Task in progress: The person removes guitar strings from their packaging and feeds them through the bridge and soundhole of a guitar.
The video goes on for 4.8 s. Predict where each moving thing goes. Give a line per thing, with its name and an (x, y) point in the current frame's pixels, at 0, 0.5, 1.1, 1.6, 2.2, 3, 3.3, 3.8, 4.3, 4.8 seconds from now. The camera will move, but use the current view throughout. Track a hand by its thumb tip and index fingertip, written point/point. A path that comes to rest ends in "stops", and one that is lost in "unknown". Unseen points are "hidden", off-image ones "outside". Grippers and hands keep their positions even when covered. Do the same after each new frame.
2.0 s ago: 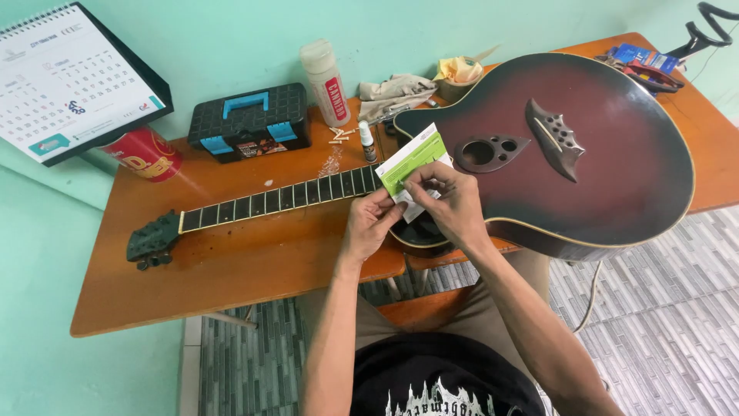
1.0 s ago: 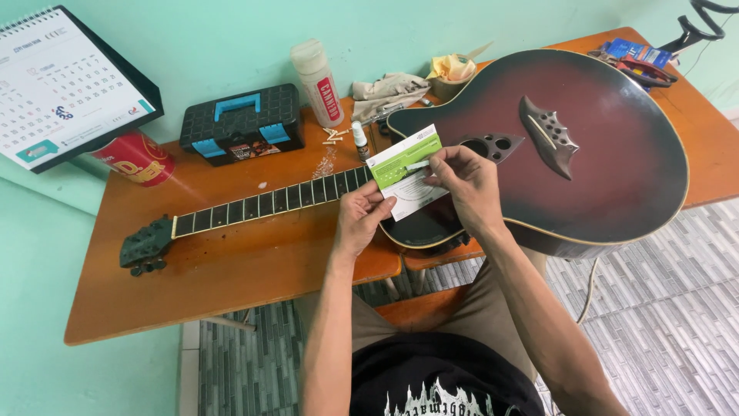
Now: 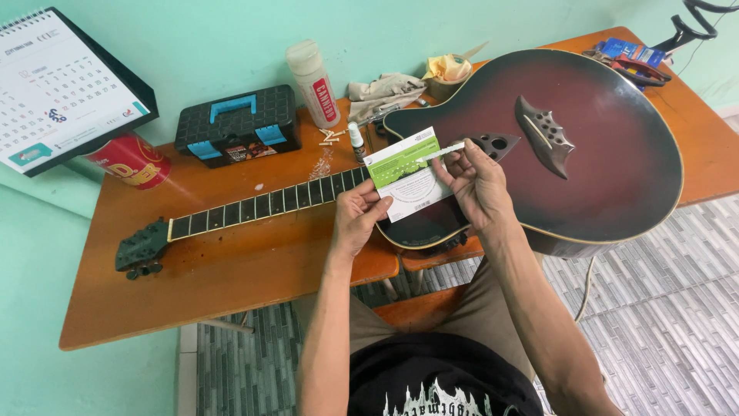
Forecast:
thin green tear strip: (442, 151) (452, 148) (463, 143) (482, 136) (481, 134) (459, 108) stops
right hand: (466, 143)/(458, 144) (477, 140)/(473, 146) (489, 139)/(485, 143) (503, 133)/(496, 134) (500, 129)/(502, 123) (479, 109)/(476, 106) (467, 124)/(466, 110) (437, 169)/(439, 149) (439, 162)/(443, 155) (441, 156)/(442, 164)

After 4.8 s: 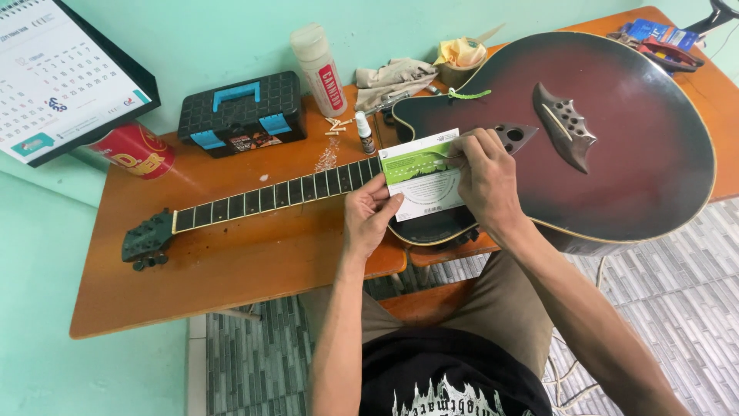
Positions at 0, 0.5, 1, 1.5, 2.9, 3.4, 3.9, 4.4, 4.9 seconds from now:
green and white cardboard string package: (421, 174) (422, 175) (419, 172) (419, 172) (434, 198) (441, 200) (444, 200) (446, 201) (449, 192)
white serrated paper strip: hidden hidden hidden hidden (482, 232) (486, 116) (454, 119) stops
left hand: (406, 197)/(400, 167) (407, 197)/(401, 165) (407, 196)/(398, 163) (386, 163)/(391, 157) (405, 221)/(424, 167) (439, 246)/(408, 147) (445, 251)/(396, 145) (440, 232)/(406, 152) (455, 245)/(425, 155)
right hand: (452, 149)/(453, 157) (453, 156)/(452, 167) (448, 165)/(449, 171) (452, 160)/(451, 171) (486, 240)/(490, 248) (528, 103)/(528, 111) (499, 137)/(486, 126) (476, 216)/(486, 182) (475, 170)/(478, 127)

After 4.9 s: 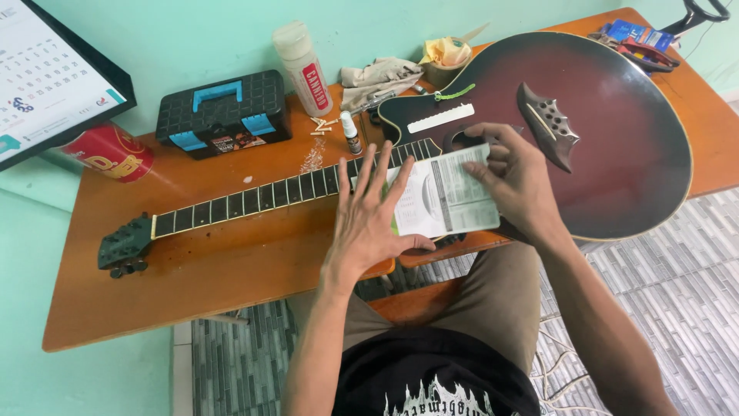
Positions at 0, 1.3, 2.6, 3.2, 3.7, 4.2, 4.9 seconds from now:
green and white cardboard string package: (436, 194) (441, 173) (434, 217) (385, 234) (399, 141) (411, 149) (394, 124)
silver plastic string pouch: (428, 194) (440, 163) (431, 139) (423, 152) (432, 169) stops
left hand: (443, 247)/(412, 157) (424, 206)/(391, 176) (417, 266)/(392, 232) (372, 273)/(345, 244) (381, 181)/(360, 149) (387, 173)/(368, 141) (377, 158)/(362, 136)
right hand: (461, 171)/(464, 128) (448, 170)/(445, 158) (441, 104)/(440, 104) (426, 121)/(429, 113) (428, 138)/(425, 125) (430, 105)/(432, 117) (482, 94)/(479, 85)

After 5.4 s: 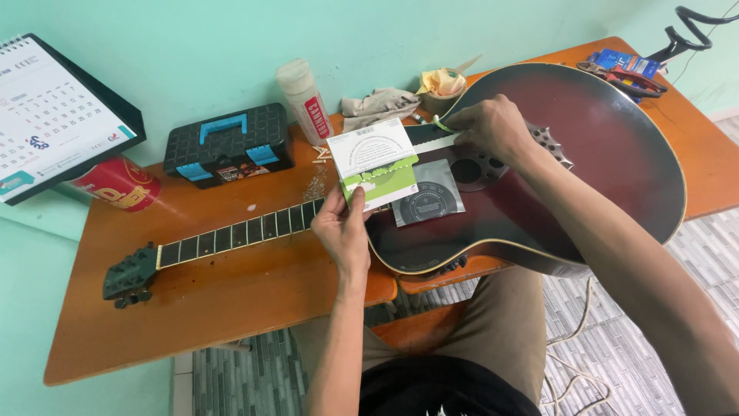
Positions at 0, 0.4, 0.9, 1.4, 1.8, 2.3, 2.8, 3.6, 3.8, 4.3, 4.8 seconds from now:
green and white cardboard string package: (374, 163) (374, 155) (410, 134) (435, 103) (422, 79) (417, 99) stops
white serrated paper strip: (436, 143) (439, 130) (409, 121) (433, 78) (422, 55) (415, 80) (425, 104) (423, 114) stops
silver plastic string pouch: (427, 194) (427, 194) (427, 194) (427, 194) (427, 194) (427, 194) (427, 194) (422, 195) (418, 192) (418, 188) (417, 205)
left hand: (364, 190)/(348, 174) (362, 179)/(349, 164) (395, 154)/(385, 139) (364, 182)/(354, 162) (333, 210)/(332, 197) (333, 209)/(338, 197) (335, 209)/(338, 197) (360, 202)/(369, 189) (384, 205)/(392, 185) (405, 208)/(393, 182) (414, 214)/(401, 192)
right hand: (456, 136)/(449, 122) (463, 132)/(459, 122) (422, 132)/(426, 121) (455, 91)/(466, 54) (439, 67)/(444, 63) (429, 84)/(438, 76) (438, 94)/(446, 68) (433, 224)/(419, 178) (435, 215)/(424, 193) (439, 179)/(431, 166) (408, 225)/(409, 159)

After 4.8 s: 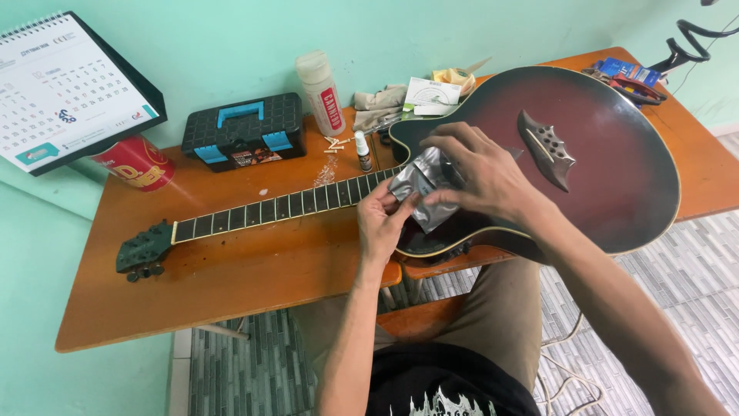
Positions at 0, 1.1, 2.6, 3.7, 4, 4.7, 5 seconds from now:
silver plastic string pouch: (427, 190) (441, 203) (387, 187) (408, 198) (409, 196) (410, 190) (414, 181)
torn silver plastic piece: hidden hidden (434, 233) (449, 121) (446, 83) (447, 100) (441, 111)
pale yellow cloth: (454, 79) (454, 79) (454, 79) (454, 79) (454, 79) (466, 58) (452, 48)
left hand: (424, 198)/(412, 176) (435, 162)/(437, 162) (369, 144)/(380, 145) (389, 165)/(381, 162) (389, 164)/(384, 161) (385, 164)/(380, 162) (392, 157)/(386, 154)
right hand: (419, 205)/(423, 142) (440, 169)/(443, 152) (460, 224)/(464, 235) (465, 101)/(468, 88) (464, 69)/(463, 55) (462, 79)/(465, 56) (452, 106)/(452, 93)

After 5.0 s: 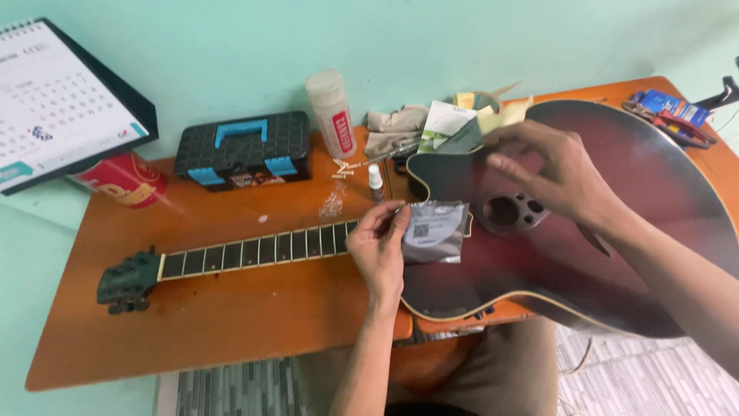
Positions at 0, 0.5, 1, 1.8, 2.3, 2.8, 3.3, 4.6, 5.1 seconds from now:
silver plastic string pouch: (433, 232) (445, 255) (469, 272) (478, 242) (519, 221) (478, 222) (465, 216) (482, 223) (449, 204)
coiled bronze guitar strings: hidden hidden (474, 266) (496, 237) (534, 224) (511, 226) (528, 216) (512, 165) (528, 164)
pale yellow cloth: (505, 114) (472, 265) stops
left hand: (410, 207)/(403, 201) (457, 270)/(436, 218) (490, 312)/(485, 201) (477, 259)/(485, 196) (492, 265)/(484, 196) (459, 218)/(442, 193) (446, 208)/(445, 197) (465, 228)/(437, 254) (432, 222)/(426, 223)
right hand: (486, 159)/(485, 141) (487, 229)/(471, 243) (488, 241)/(472, 254) (488, 249)/(484, 262) (544, 228)/(538, 241) (540, 229)/(532, 241) (555, 219)/(548, 236) (542, 148)/(537, 167) (561, 147)/(558, 175)

